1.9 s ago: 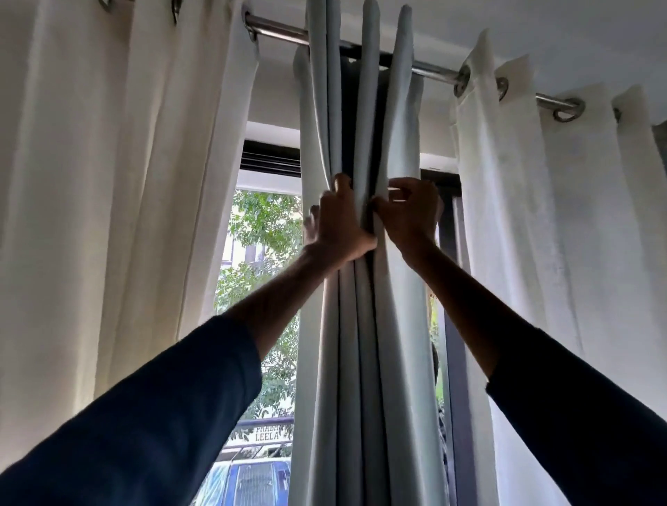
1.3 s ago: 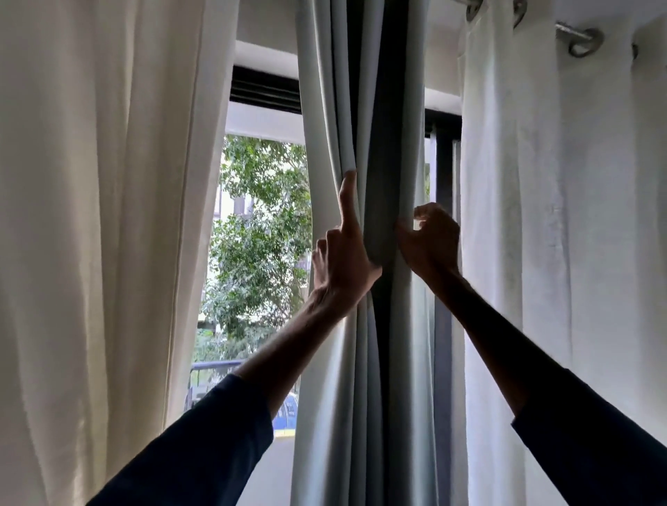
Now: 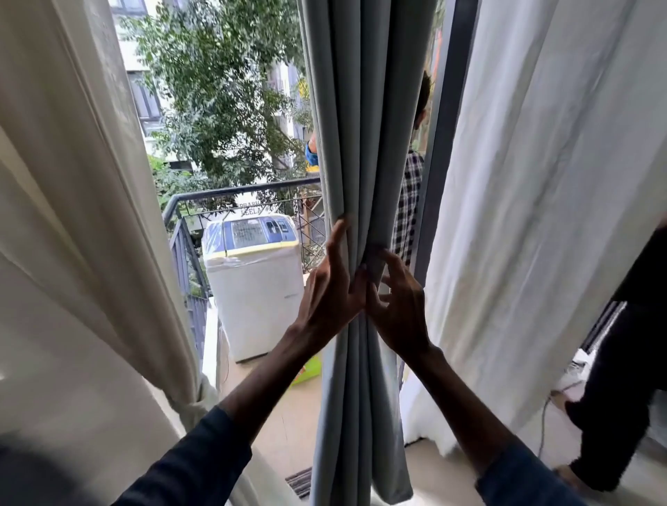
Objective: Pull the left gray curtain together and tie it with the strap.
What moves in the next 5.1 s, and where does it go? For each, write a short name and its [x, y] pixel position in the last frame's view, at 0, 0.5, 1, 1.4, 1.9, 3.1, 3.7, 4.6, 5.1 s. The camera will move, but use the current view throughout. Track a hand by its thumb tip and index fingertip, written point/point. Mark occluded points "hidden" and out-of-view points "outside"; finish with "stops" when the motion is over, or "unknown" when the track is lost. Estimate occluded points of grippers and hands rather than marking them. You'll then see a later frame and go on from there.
gray curtain: [363, 188] [354, 227] [350, 244] [362, 257] [362, 258] [356, 264] [354, 258] [359, 267] [348, 268]
gray fabric strap: hidden hidden hidden hidden hidden [412, 361] [392, 336] [335, 379] [298, 407]
left hand: [368, 266]/[344, 215] [379, 285]/[357, 285] [348, 313]/[339, 311] [353, 333]/[340, 332] [350, 330]/[337, 328] [344, 325]/[333, 322] [345, 339]/[339, 333] [353, 331]/[341, 343] [347, 326]/[329, 333]
right hand: [367, 271]/[376, 248] [356, 316]/[361, 296] [380, 324]/[390, 294] [371, 338]/[374, 337] [389, 362]/[389, 346] [402, 362]/[403, 371] [360, 295]/[371, 315] [369, 316]/[353, 315] [360, 358]/[351, 345]

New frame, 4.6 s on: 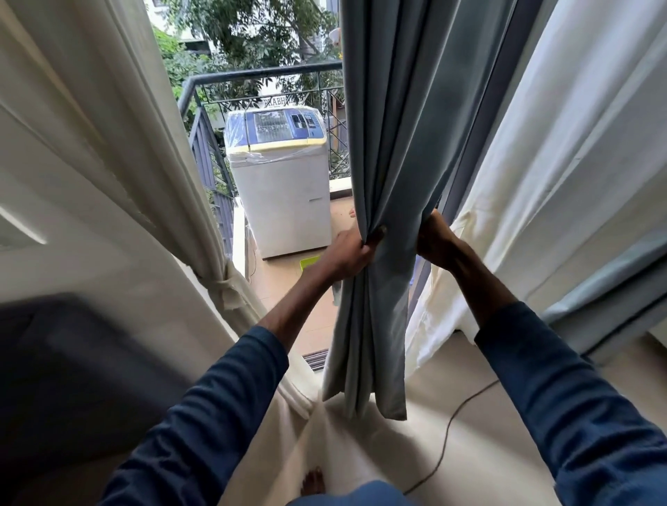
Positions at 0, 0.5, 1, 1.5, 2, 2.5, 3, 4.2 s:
gray curtain: [398, 157] [386, 156] [381, 161] [369, 165] [376, 165] [373, 165] [379, 164] [370, 168]
gray fabric strap: [359, 275] [320, 296] [356, 298] [377, 287] [388, 253] [373, 260] [382, 272] [375, 280]
left hand: [383, 228]/[369, 240] [377, 221]/[357, 230] [368, 227]/[364, 242] [364, 225]/[354, 241] [359, 236]/[350, 252] [349, 245]/[351, 241] [403, 227]/[386, 237] [385, 227]/[383, 232]
right hand: [402, 214]/[384, 212] [387, 256]/[379, 243] [372, 270]/[383, 259] [380, 305]/[392, 314] [425, 244]/[429, 243] [400, 239]/[394, 233] [392, 247]/[395, 244] [403, 247]/[400, 238]

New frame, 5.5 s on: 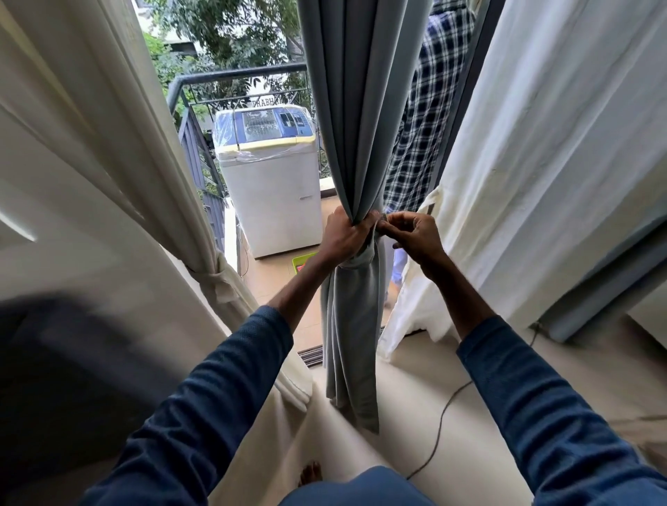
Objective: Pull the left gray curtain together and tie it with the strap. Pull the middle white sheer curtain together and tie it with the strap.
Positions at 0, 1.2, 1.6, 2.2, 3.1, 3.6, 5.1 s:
gray curtain: [360, 151] [373, 99] outside hidden hidden hidden hidden
gray fabric strap: [361, 259] [362, 234] [362, 234] hidden hidden hidden hidden
white sheer curtain: [542, 151] [542, 151] [542, 151] [542, 151] outside outside outside
left hand: [374, 212]/[367, 214] [384, 136]/[343, 95] unknown
right hand: [379, 225]/[382, 225] [385, 166]/[401, 136] unknown

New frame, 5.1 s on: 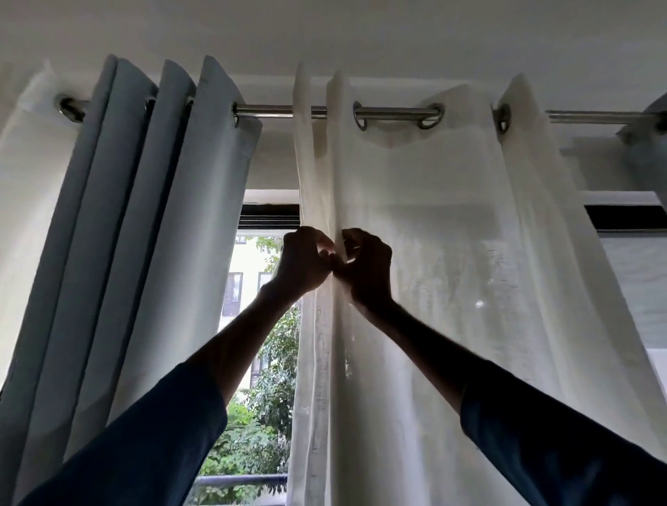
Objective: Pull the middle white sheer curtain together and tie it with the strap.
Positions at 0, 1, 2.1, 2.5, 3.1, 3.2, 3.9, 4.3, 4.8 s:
white sheer curtain: [427, 323] [440, 347] [431, 339] [431, 353] [463, 344] [465, 345] [464, 342] [436, 358] [417, 375]
left hand: [328, 250]/[332, 246] [328, 264]/[328, 270] [333, 267]/[336, 273] [336, 264]/[343, 272] [375, 231]/[366, 275] [376, 238]/[368, 267] [376, 244]/[365, 266] [380, 243]/[368, 261] [378, 268]/[379, 273]
right hand: [331, 252]/[338, 253] [433, 260]/[442, 252] [393, 225]/[393, 229] [363, 221]/[360, 229] [380, 288]/[366, 278] [395, 293]/[375, 282] [541, 222]/[540, 236] [467, 203]/[457, 212] [418, 245]/[437, 258]

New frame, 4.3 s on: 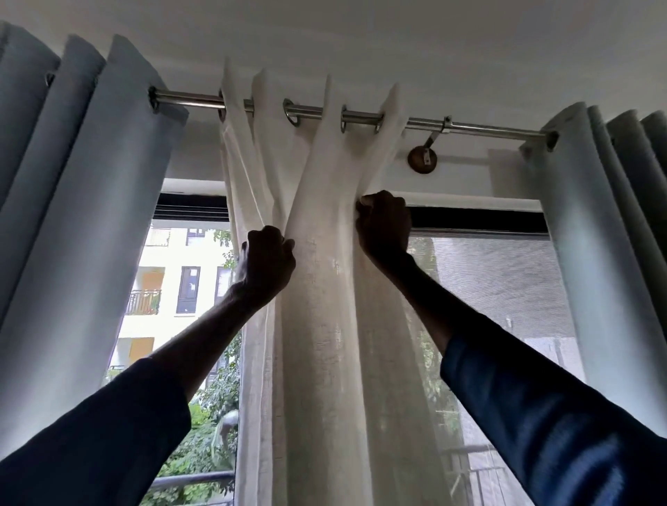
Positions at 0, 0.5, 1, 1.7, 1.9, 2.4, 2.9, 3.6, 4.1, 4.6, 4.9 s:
white sheer curtain: [328, 344] [314, 361] [305, 417] outside outside outside outside outside outside outside outside
left hand: [290, 238]/[278, 255] [286, 261]/[282, 266] [284, 331]/[279, 299] [299, 401]/[296, 374] [305, 446]/[291, 403] outside outside outside outside outside outside
right hand: [367, 203]/[362, 211] [325, 240]/[341, 253] [324, 338]/[328, 353] [313, 419]/[341, 398] [307, 452]/[322, 441] outside outside outside outside outside outside

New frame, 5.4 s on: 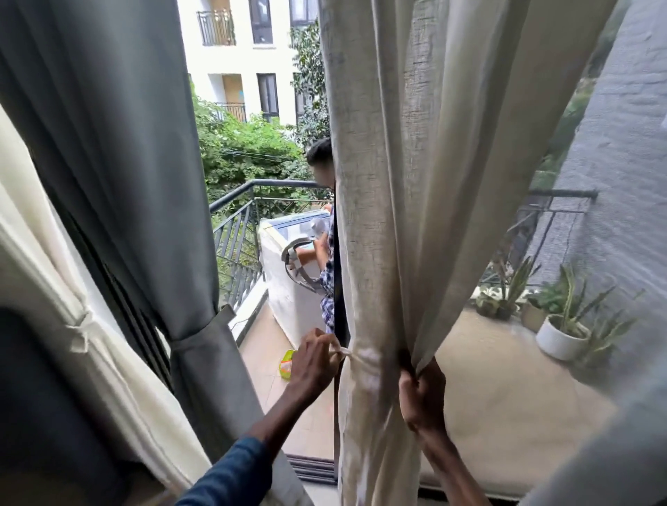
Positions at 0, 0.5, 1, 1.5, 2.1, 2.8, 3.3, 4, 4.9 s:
white sheer curtain: [406, 219] [405, 239] [411, 229] [387, 223] [393, 215] [396, 233] [397, 233] [384, 229] [389, 233]
white fabric strap: [344, 353] [367, 362] [393, 373] [424, 386] [359, 410] [355, 414] [378, 402] [397, 386] [397, 410]
left hand: [342, 352]/[339, 348] [358, 368]/[362, 366] [408, 389]/[405, 369] [380, 370]/[389, 378] [385, 354]/[368, 350] [369, 392]/[358, 389] [361, 389]/[366, 381] [365, 375]/[360, 383] [360, 365]/[367, 371]
right hand: [404, 362]/[401, 353] [391, 364]/[385, 372] [384, 399]/[384, 380] [411, 381]/[408, 366] [347, 425]/[338, 433] [372, 398]/[370, 398] [367, 417]/[373, 420] [414, 372]/[397, 370] [388, 415]/[383, 410]

